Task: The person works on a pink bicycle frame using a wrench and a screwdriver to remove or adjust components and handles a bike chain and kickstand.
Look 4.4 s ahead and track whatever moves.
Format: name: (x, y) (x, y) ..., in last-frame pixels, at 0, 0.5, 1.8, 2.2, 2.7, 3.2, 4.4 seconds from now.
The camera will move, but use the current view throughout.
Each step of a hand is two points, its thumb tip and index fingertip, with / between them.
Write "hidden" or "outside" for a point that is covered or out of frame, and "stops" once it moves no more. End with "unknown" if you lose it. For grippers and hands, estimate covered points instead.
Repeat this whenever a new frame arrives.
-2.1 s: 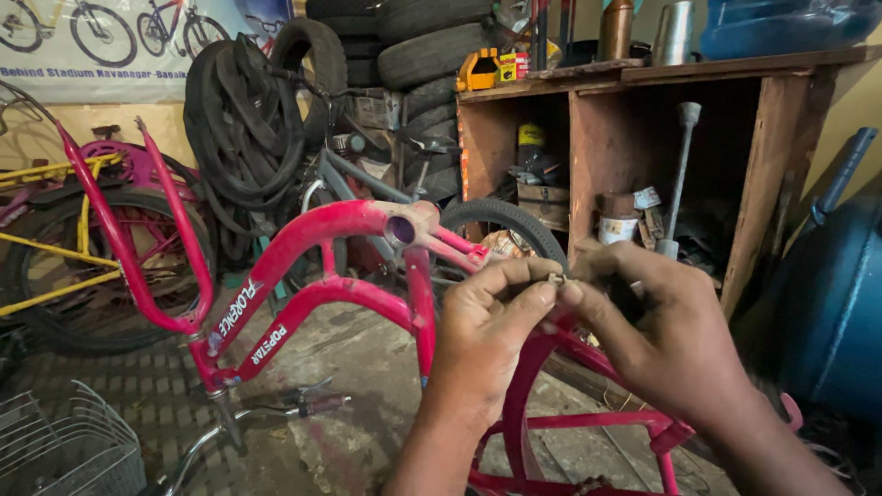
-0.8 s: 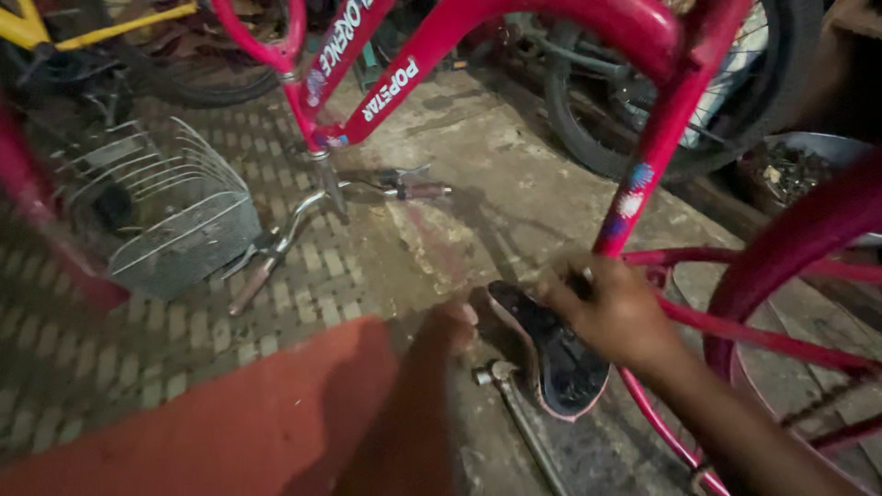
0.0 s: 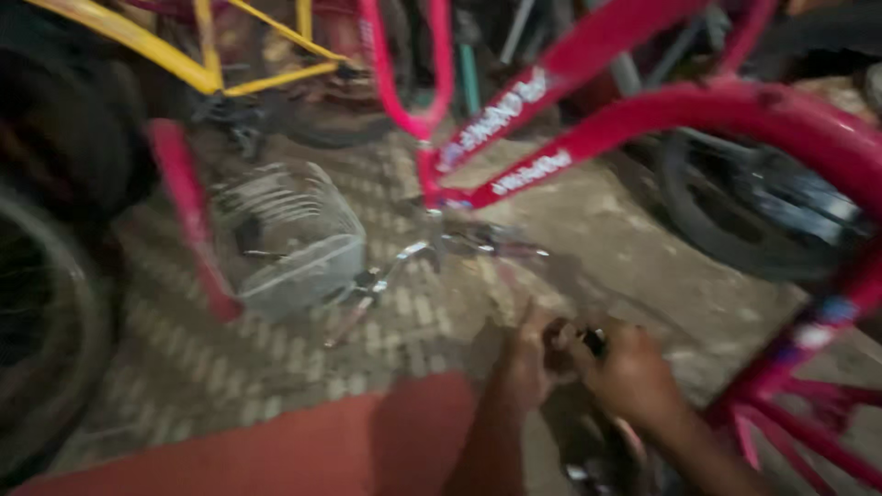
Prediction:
left hand: (524, 322)/(542, 318) (301, 164)/(317, 165) outside outside outside outside outside
right hand: (571, 344)/(571, 332) (574, 356)/(579, 351) outside outside outside outside outside

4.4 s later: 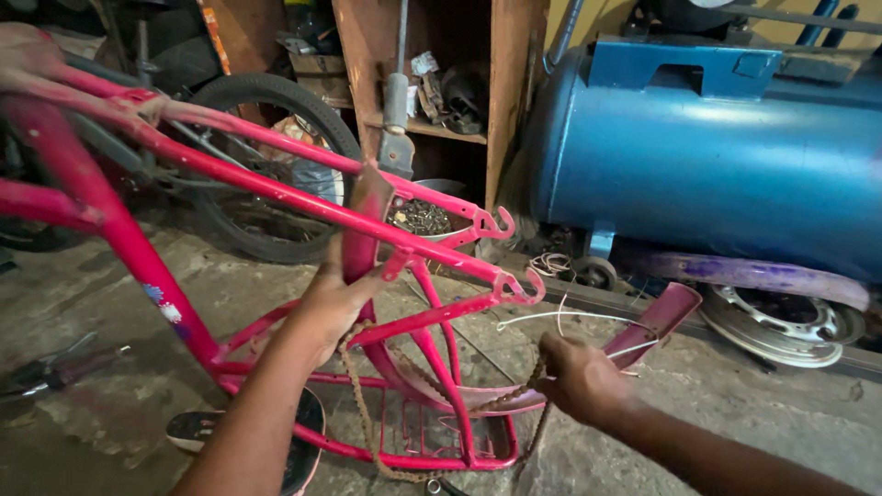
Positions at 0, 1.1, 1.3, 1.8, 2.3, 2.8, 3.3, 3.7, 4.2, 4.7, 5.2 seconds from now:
pink bicycle frame: (103, 214) (103, 214) (103, 214) (103, 214) (103, 214) (103, 214) (56, 237) (93, 205) (101, 193) (133, 213) (131, 213)
pink rear mudguard with wire stays: (448, 400) (531, 412) (551, 418) (704, 415) (732, 385) (559, 352) (521, 356) (507, 347) stops
rusty bike chain: (482, 406) (387, 441) (387, 441) (387, 441) (387, 441) (387, 441) (387, 441) (387, 462) (210, 434) (88, 396) (59, 388)
left hand: (391, 275)/(364, 227) (393, 306)/(368, 235) (397, 302)/(370, 243) (408, 303)/(400, 293) (407, 318)/(401, 309) (396, 314)/(387, 303) (380, 312)/(375, 314) (370, 341)/(343, 325) (363, 315)/(336, 310) (335, 320)/(328, 315) (340, 320)/(333, 315)
right hand: (542, 385)/(549, 358) outside/(605, 405) (666, 446)/(630, 371) (862, 241)/(837, 180) (851, 196)/(822, 148) (641, 227)/(647, 189) (541, 375)/(534, 338) (544, 437)/(539, 429) (584, 391)/(569, 389) (707, 292)/(700, 288) (660, 273)/(675, 258)

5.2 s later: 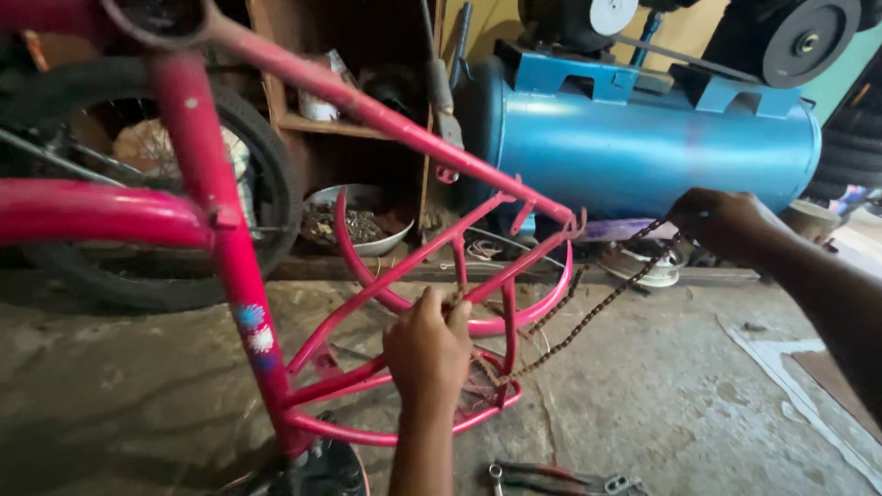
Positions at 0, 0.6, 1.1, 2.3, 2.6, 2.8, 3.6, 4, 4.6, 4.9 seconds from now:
pink bicycle frame: (225, 220) (204, 231) stops
rusty bike chain: (565, 342) (669, 226) (734, 237) hidden hidden outside outside outside (46, 48) outside
left hand: (465, 304)/(449, 304) (389, 303)/(382, 297) (390, 307)/(375, 272) outside outside outside outside/(33, 456) (57, 408)/(99, 415) outside unknown
right hand: (673, 218)/(672, 208) (702, 149)/(698, 166) (665, 156)/(661, 157) (578, 210)/(563, 200) (515, 248)/(506, 224) (533, 251)/(526, 221) (672, 123)/(669, 95) outside outside outside

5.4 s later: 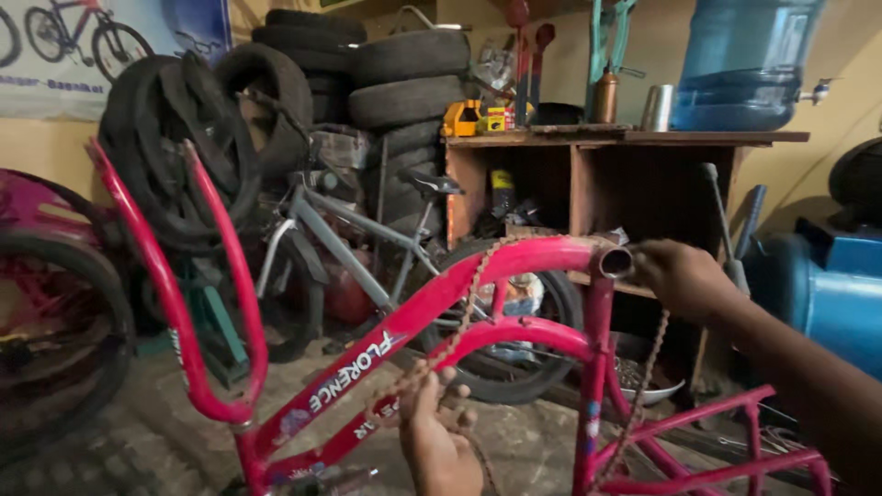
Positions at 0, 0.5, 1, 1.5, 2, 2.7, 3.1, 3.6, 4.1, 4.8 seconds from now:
rusty bike chain: (482, 269) (465, 281) (430, 275) (422, 304) (530, 440) (565, 495) (417, 278) (393, 289) (497, 242) (508, 317)
left hand: (429, 379)/(429, 366) (378, 428)/(398, 403) (343, 389)/(351, 356) (494, 448)/(494, 418) (485, 380)/(492, 377) (470, 365)/(471, 345) (436, 372)/(436, 353) (413, 384)/(412, 363) (285, 403)/(289, 387) (248, 427)/(259, 419)
right hand: (636, 263)/(633, 258) (550, 421)/(553, 409) outside (542, 455)/(517, 451) (687, 385)/(685, 377) (721, 396)/(710, 402) (701, 386)/(695, 388) (601, 253)/(593, 257) (688, 285)/(675, 282) (666, 380)/(645, 366)

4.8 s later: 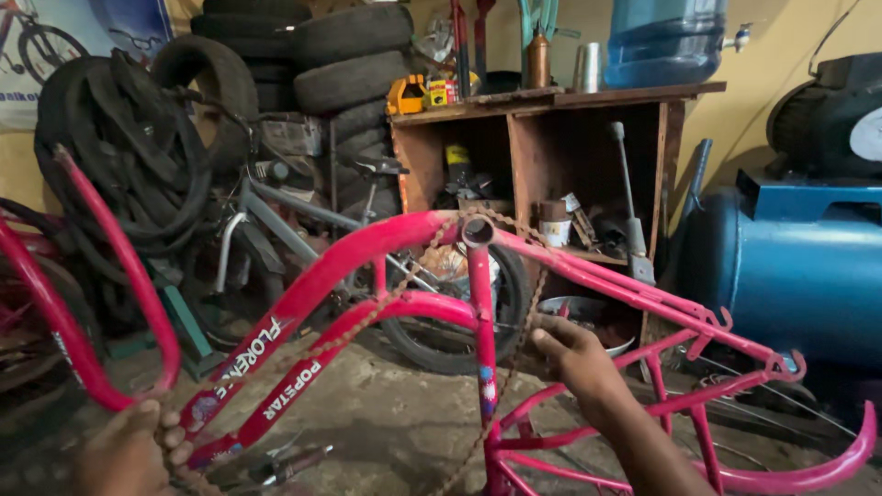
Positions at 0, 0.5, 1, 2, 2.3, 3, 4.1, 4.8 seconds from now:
rusty bike chain: (400, 289) (389, 302) (426, 345) (357, 337) (406, 296) (394, 296) (377, 345) (477, 350)
left hand: (154, 406)/(168, 399) (161, 399)/(178, 400) (215, 378)/(244, 374) (270, 347)/(274, 301) (375, 415)/(382, 396) (312, 359)/(335, 341) (340, 448)/(360, 427) (365, 342)/(368, 332)
right hand: (537, 336)/(527, 326) (534, 353)/(524, 342) (533, 357)/(524, 354) (390, 362)/(387, 303) (434, 197)/(442, 144) (417, 408)/(411, 395) (356, 375)/(349, 371) (583, 316)/(575, 315)

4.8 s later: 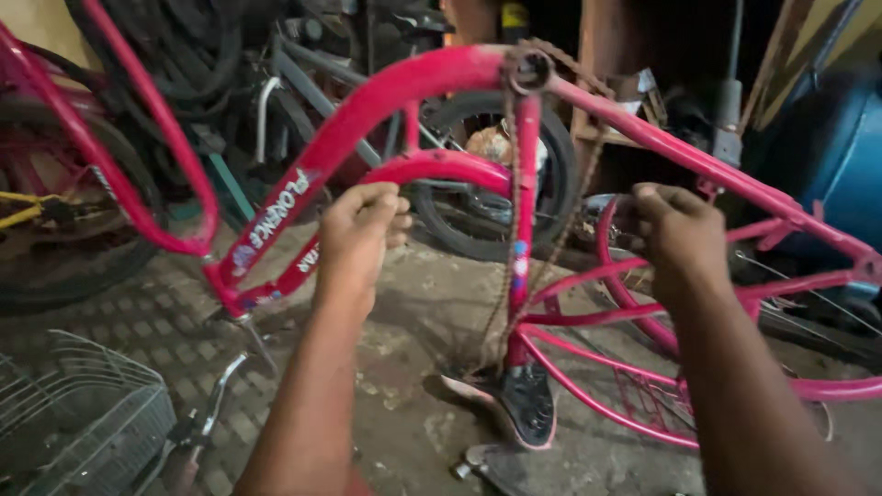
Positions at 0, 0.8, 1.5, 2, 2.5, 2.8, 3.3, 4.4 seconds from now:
pink bicycle frame: (524, 186) (524, 186) (521, 175) (545, 179) (537, 184) (543, 189) (665, 158) outside
left hand: (394, 200)/(398, 192) (476, 264)/(473, 261) (493, 346)/(490, 343) (443, 286)/(439, 273) (164, 193)/(105, 185) (155, 221)/(117, 217) (260, 184)/(242, 177) (441, 184)/(432, 179)
right hand: (642, 190)/(632, 190) (623, 246)/(615, 248) (554, 319)/(549, 297) (542, 201)/(550, 188) (544, 185)/(535, 207) (529, 180)/(519, 202) (672, 143)/(650, 172) (712, 226)/(736, 212)

